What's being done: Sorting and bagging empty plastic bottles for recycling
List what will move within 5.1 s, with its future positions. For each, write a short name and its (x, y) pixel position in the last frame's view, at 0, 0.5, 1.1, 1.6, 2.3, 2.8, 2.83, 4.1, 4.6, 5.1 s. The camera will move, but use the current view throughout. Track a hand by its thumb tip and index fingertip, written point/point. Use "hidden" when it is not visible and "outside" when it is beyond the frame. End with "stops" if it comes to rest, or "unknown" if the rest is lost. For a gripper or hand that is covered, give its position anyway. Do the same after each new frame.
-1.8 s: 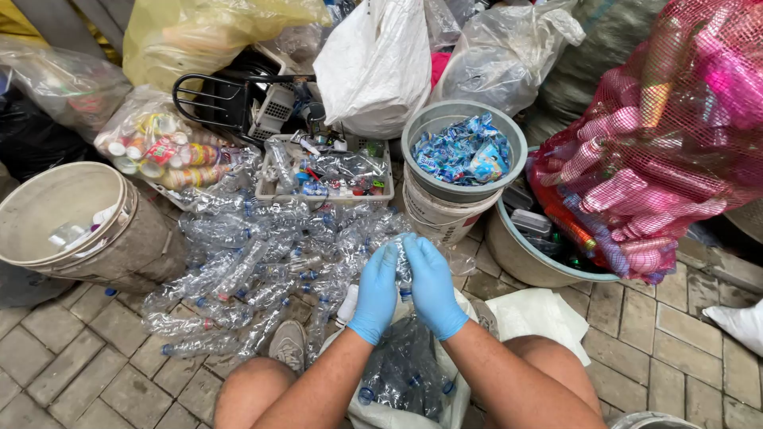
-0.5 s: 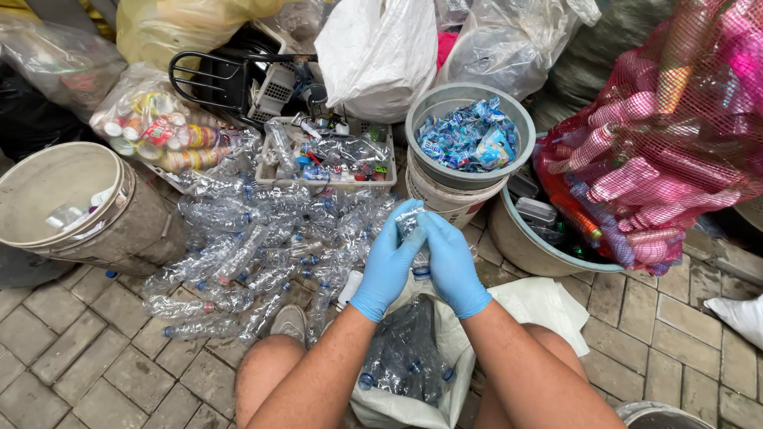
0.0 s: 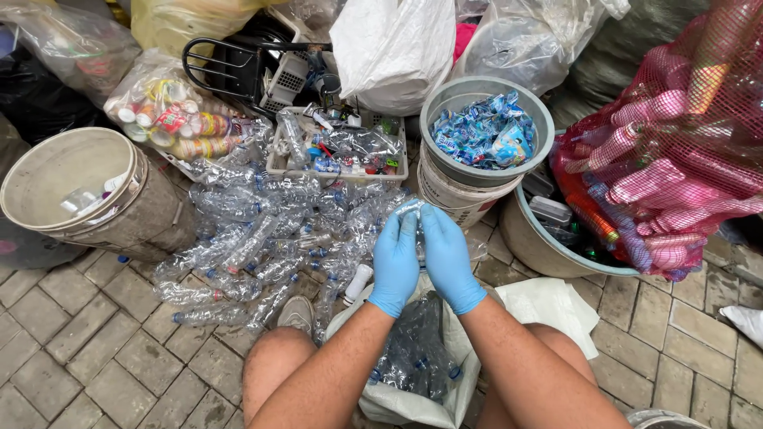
crushed clear plastic bottle: (414, 226) (409, 229) (410, 229) (410, 228) (423, 317) (419, 309) (419, 307) (428, 315) stops
large clear bottle with blue neck ring: (324, 305) (324, 305) (324, 305) (324, 305) hidden hidden hidden (401, 213) (397, 235) (418, 242)
left hand: (410, 213)/(414, 201) (406, 212)/(407, 205) (406, 218)/(416, 213) (409, 219)/(412, 223) (375, 294)/(369, 286) (320, 320)/(312, 323) (321, 318)/(314, 321) (402, 214)/(399, 187) (401, 209)/(396, 206) (415, 221)/(415, 223)
right hand: (418, 210)/(410, 210) (407, 233)/(403, 237) (413, 232)/(412, 255) (402, 228)/(401, 246) (440, 316)/(440, 296) (415, 346)/(416, 326) (414, 348)/(414, 328) (400, 232)/(403, 212) (400, 238)/(416, 248) (433, 207)/(414, 206)

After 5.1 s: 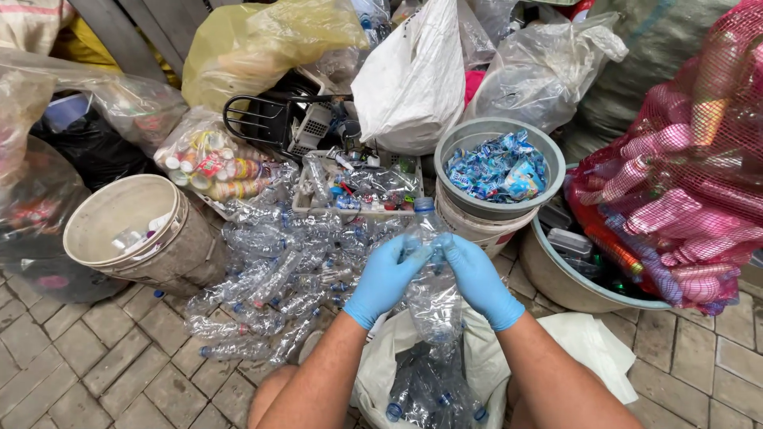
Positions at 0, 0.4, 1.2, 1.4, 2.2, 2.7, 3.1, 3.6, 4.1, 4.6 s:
large clear bottle with blue neck ring: (430, 272) (428, 284) (429, 274) (427, 277) (415, 263) (411, 255) (419, 226) (434, 215) (438, 202) (431, 202)
left hand: (427, 252)/(427, 253) (437, 255)/(429, 256) (430, 242)/(429, 245) (433, 244)/(429, 239) (404, 229)/(406, 228) (396, 214)/(401, 221) (420, 237)/(422, 235) (431, 241)/(432, 249) (438, 244)/(437, 234) (428, 245)/(431, 244)
right hand: (443, 238)/(426, 238) (428, 243)/(410, 247) (438, 243)/(435, 258) (436, 246)/(431, 248) (415, 251)/(409, 260) (424, 243)/(409, 254) (437, 235)/(430, 242) (447, 239)/(443, 254) (443, 236)/(438, 238) (434, 240)/(435, 250)

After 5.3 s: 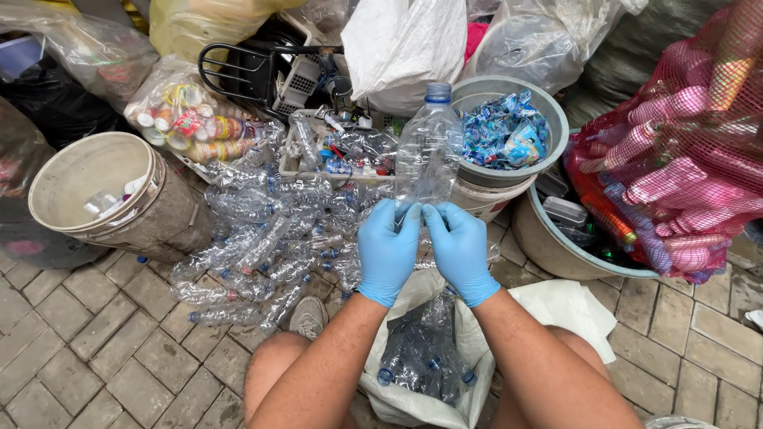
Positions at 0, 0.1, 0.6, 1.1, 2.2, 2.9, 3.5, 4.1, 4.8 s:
large clear bottle with blue neck ring: (426, 162) (422, 157) (410, 183) (405, 177) (425, 228) (423, 250) stops
left hand: (413, 204)/(415, 212) (420, 205)/(421, 208) (424, 227)/(413, 255) (416, 225)/(421, 234) (404, 209)/(418, 186) (415, 205)/(431, 194) (408, 208)/(427, 199) (411, 204)/(434, 195) (420, 209)/(434, 198)
right hand: (429, 209)/(424, 222) (433, 207)/(431, 219) (431, 225)/(438, 250) (430, 225)/(426, 234) (403, 223)/(410, 235) (414, 212)/(421, 213) (403, 220)/(414, 210) (414, 213)/(414, 213) (423, 212)/(420, 219)

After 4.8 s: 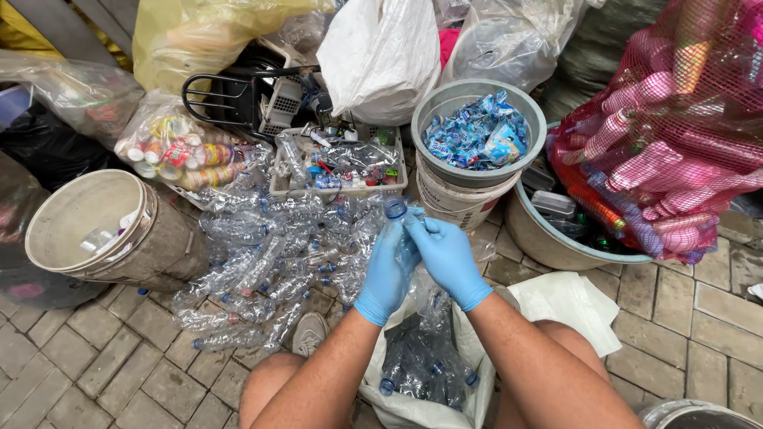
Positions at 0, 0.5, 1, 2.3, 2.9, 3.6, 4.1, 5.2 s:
large clear bottle with blue neck ring: (410, 254) (401, 250) (396, 248) (376, 235) (351, 232) (357, 218) (340, 226) (364, 228)
left hand: (400, 219)/(415, 207) (375, 213)/(405, 204) (370, 210)/(405, 200) (341, 201)/(381, 187) (298, 198)/(349, 174) (327, 204)/(379, 186) (327, 198)/(360, 205) (359, 199)/(394, 235)
right hand: (406, 221)/(405, 228) (378, 232)/(397, 221) (397, 225)/(398, 226) (362, 248)/(396, 215) (384, 250)/(372, 282) (385, 251)/(388, 289) (368, 255)/(386, 281) (389, 283)/(380, 309)

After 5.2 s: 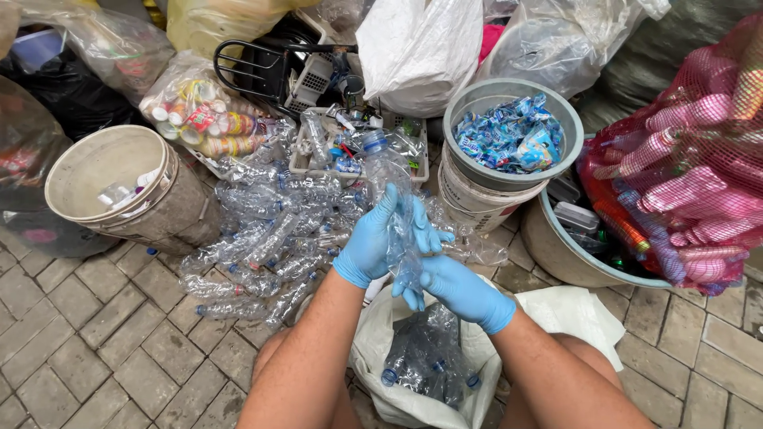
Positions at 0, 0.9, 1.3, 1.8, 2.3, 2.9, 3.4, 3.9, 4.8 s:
large clear bottle with blue neck ring: (395, 214) (437, 180) (436, 180) (435, 179) (438, 180) (436, 182) (404, 198) (395, 209) (373, 224)
left hand: (393, 185)/(423, 225) (467, 236)/(458, 220) (461, 233)/(457, 219) (456, 232)/(450, 222) (455, 236)/(448, 226) (455, 238)/(451, 229) (390, 175)/(392, 175) (381, 174)/(392, 193) (342, 172)/(361, 192)
right hand: (415, 274)/(399, 299) (417, 230)/(418, 251) (417, 235)/(419, 256) (417, 234)/(420, 257) (413, 239)/(419, 261) (412, 241)/(420, 266) (414, 250)/(442, 262) (402, 265)/(428, 273) (381, 277)/(407, 290)

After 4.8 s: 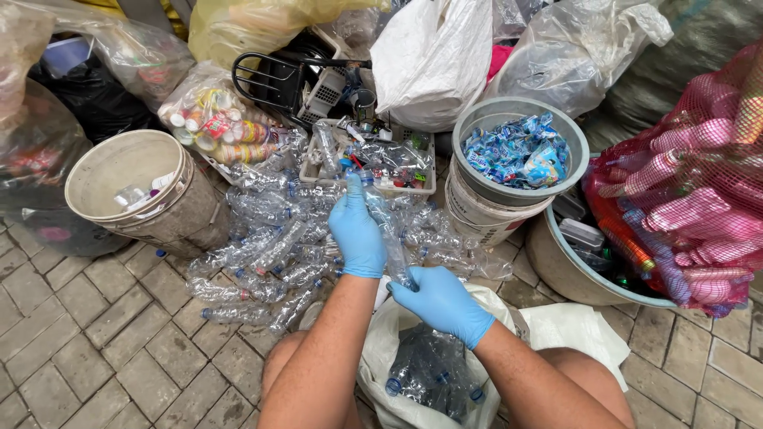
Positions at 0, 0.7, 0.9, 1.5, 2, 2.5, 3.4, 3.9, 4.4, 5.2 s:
large clear bottle with blue neck ring: (381, 232) (394, 239) (398, 241) (448, 250) (450, 254) (454, 245) (458, 237) (451, 238) (430, 230) (433, 225)
left hand: (354, 182)/(371, 201) (373, 176)/(396, 192) (379, 179)/(401, 195) (450, 224)/(450, 247) (449, 229)/(455, 246) (478, 239)/(450, 230) (491, 257)/(479, 234) (466, 228)/(442, 216) (441, 207)/(431, 199) (438, 216)/(438, 192)
right hand: (388, 285)/(414, 299) (395, 305)/(414, 295) (420, 264)/(425, 236) (438, 235)/(439, 215) (440, 234)/(439, 219) (469, 207)/(468, 214) (454, 208)/(457, 199) (470, 206)/(455, 195) (396, 256)/(448, 203) (399, 261)/(405, 213)

